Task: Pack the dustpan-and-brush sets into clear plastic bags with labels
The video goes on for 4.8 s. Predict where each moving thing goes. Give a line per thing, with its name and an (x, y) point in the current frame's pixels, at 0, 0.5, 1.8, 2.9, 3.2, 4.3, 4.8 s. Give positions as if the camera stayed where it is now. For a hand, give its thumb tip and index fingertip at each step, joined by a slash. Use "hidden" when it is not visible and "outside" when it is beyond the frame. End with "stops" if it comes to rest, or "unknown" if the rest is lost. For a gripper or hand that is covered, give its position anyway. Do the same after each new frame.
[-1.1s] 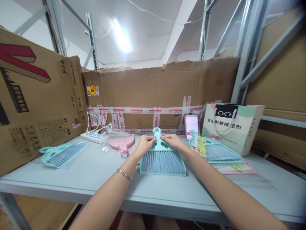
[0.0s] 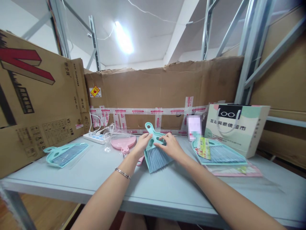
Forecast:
teal dustpan: (157, 152) (156, 152) (145, 143) (159, 158) (161, 158) (156, 146) (148, 132)
teal hand brush: (156, 149) (159, 151) (164, 137) (158, 154) (159, 154) (154, 143) (145, 131)
left hand: (155, 134)/(155, 136) (148, 125)/(151, 126) (141, 120)/(144, 121) (155, 132)/(155, 134) (158, 135)/(155, 134) (152, 133)/(151, 133) (138, 124)/(137, 125)
right hand: (155, 143)/(159, 142) (152, 140)/(155, 140) (167, 127)/(167, 131) (156, 139)/(159, 136) (157, 136)/(157, 137) (172, 127)/(169, 127) (170, 149)/(176, 141)

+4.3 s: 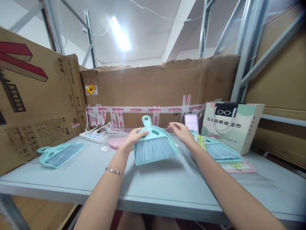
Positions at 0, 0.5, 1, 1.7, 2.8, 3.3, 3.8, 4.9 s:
teal dustpan: (154, 144) (146, 131) (147, 135) (150, 137) (151, 134) (160, 133) (162, 131) (180, 134)
teal hand brush: (153, 141) (143, 130) (145, 134) (148, 136) (149, 133) (158, 132) (160, 131) (177, 132)
yellow-green label card: hidden (166, 149) (177, 118) (148, 136) (151, 131) (165, 131) (166, 131) (185, 126)
clear plastic bag: (111, 136) (111, 136) (111, 136) (111, 136) (111, 136) (115, 135) (122, 131) (151, 164)
left hand: (150, 132)/(149, 131) (136, 123)/(135, 124) (140, 127)/(138, 127) (143, 129)/(142, 129) (148, 131)/(143, 128) (120, 131)/(111, 128) (109, 130)/(110, 129) (142, 141)/(142, 143)
right hand: (170, 125)/(167, 125) (168, 148)/(174, 139) (184, 120)/(185, 117) (159, 142)/(151, 143) (159, 132)/(157, 132) (164, 134)/(165, 131) (165, 133)/(167, 131) (184, 128)/(182, 124)

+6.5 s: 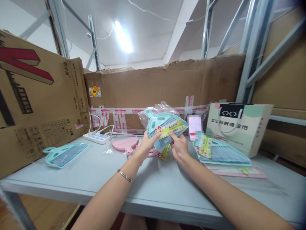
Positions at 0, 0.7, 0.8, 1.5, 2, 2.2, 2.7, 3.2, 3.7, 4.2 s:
teal dustpan: (164, 127) (158, 128) (158, 131) (157, 134) (156, 132) (157, 130) (155, 126) (156, 128) (158, 127) (155, 125)
teal hand brush: (163, 126) (157, 126) (157, 129) (157, 132) (155, 130) (157, 128) (155, 124) (156, 126) (157, 125) (154, 123)
yellow-green label card: (168, 128) (160, 130) (159, 132) (155, 130) (153, 128) (155, 126) (154, 122) (156, 124) (160, 128) (156, 127)
clear plastic bag: (161, 123) (156, 123) (157, 126) (156, 132) (156, 132) (157, 129) (155, 127) (155, 126) (158, 126) (154, 124)
left hand: (162, 133)/(156, 129) (150, 129)/(146, 126) (149, 131)/(145, 129) (148, 132)/(145, 133) (145, 130)/(144, 132) (147, 134)/(145, 133) (146, 130)/(145, 131) (144, 129)/(143, 127) (156, 142)/(152, 124) (147, 130)/(146, 132)
right hand: (169, 131)/(174, 128) (171, 129)/(173, 130) (169, 131)/(172, 129) (166, 139)/(165, 135) (164, 134)/(168, 140) (164, 133)/(168, 140) (163, 133)/(170, 144) (164, 134)/(166, 132) (171, 133)/(171, 132) (163, 135)/(169, 128)

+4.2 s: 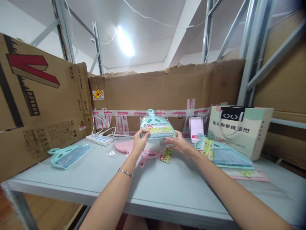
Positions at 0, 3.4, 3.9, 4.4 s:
teal dustpan: (157, 127) (213, 147) stops
teal hand brush: (156, 126) (211, 146) stops
yellow-green label card: (158, 130) (215, 150) stops
clear plastic bag: (157, 127) (214, 148) stops
pink dustpan: (125, 146) (123, 147) (133, 134) (164, 151)
left hand: (150, 132)/(149, 134) (141, 151)/(140, 146) (130, 140)/(132, 137) (148, 132)/(150, 135)

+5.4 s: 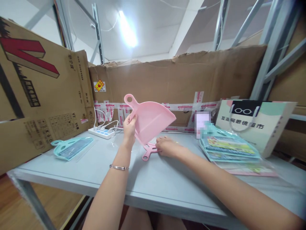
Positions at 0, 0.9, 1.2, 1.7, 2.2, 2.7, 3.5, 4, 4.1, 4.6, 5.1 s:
pink dustpan: (151, 120) (163, 144) (169, 153) (171, 155) (169, 156) (168, 157) (158, 147) (153, 144) (153, 145) (162, 146) (160, 146)
pink hand brush with white bristles: (153, 148) (161, 140) (168, 147) (168, 148) (167, 150) (166, 151) (157, 143) (164, 129) (162, 126) (161, 129) (159, 137)
left hand: (137, 115)/(137, 114) (162, 130)/(162, 129) (167, 135)/(167, 140) (167, 135)/(167, 140) (167, 134)/(160, 142) (167, 133)/(159, 142) (156, 126)/(155, 130) (150, 125)/(148, 127) (150, 125)/(147, 127) (156, 123)/(153, 127) (158, 125)/(155, 125)
right hand: (161, 151)/(159, 152) (167, 128)/(169, 127) (167, 130)/(167, 135) (164, 132)/(166, 137) (165, 132)/(165, 135) (164, 133)/(163, 135) (157, 143)/(161, 139) (167, 125)/(167, 129) (167, 126)/(170, 127) (165, 135)/(161, 130) (164, 129)/(161, 126)

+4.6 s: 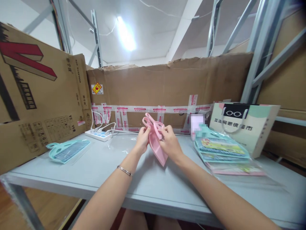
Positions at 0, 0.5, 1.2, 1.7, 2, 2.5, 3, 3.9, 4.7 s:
pink dustpan: (158, 148) (157, 148) (165, 156) (164, 158) (165, 158) (165, 159) (164, 159) (162, 158) (160, 148)
pink hand brush with white bristles: (157, 131) (156, 139) (163, 152) (162, 154) (164, 153) (163, 155) (162, 155) (161, 154) (160, 146)
left hand: (152, 125)/(150, 129) (155, 127)/(152, 128) (162, 134)/(160, 141) (161, 135)/(153, 143) (162, 135)/(153, 142) (160, 136)/(155, 142) (161, 135)/(152, 141) (161, 135)/(151, 140) (160, 131)/(162, 130)
right hand: (161, 137)/(157, 132) (160, 131)/(157, 128) (161, 136)/(162, 137) (160, 135)/(164, 142) (161, 132)/(168, 140) (161, 136)/(162, 138) (162, 135)/(165, 141) (162, 135)/(167, 141) (163, 131)/(161, 137)

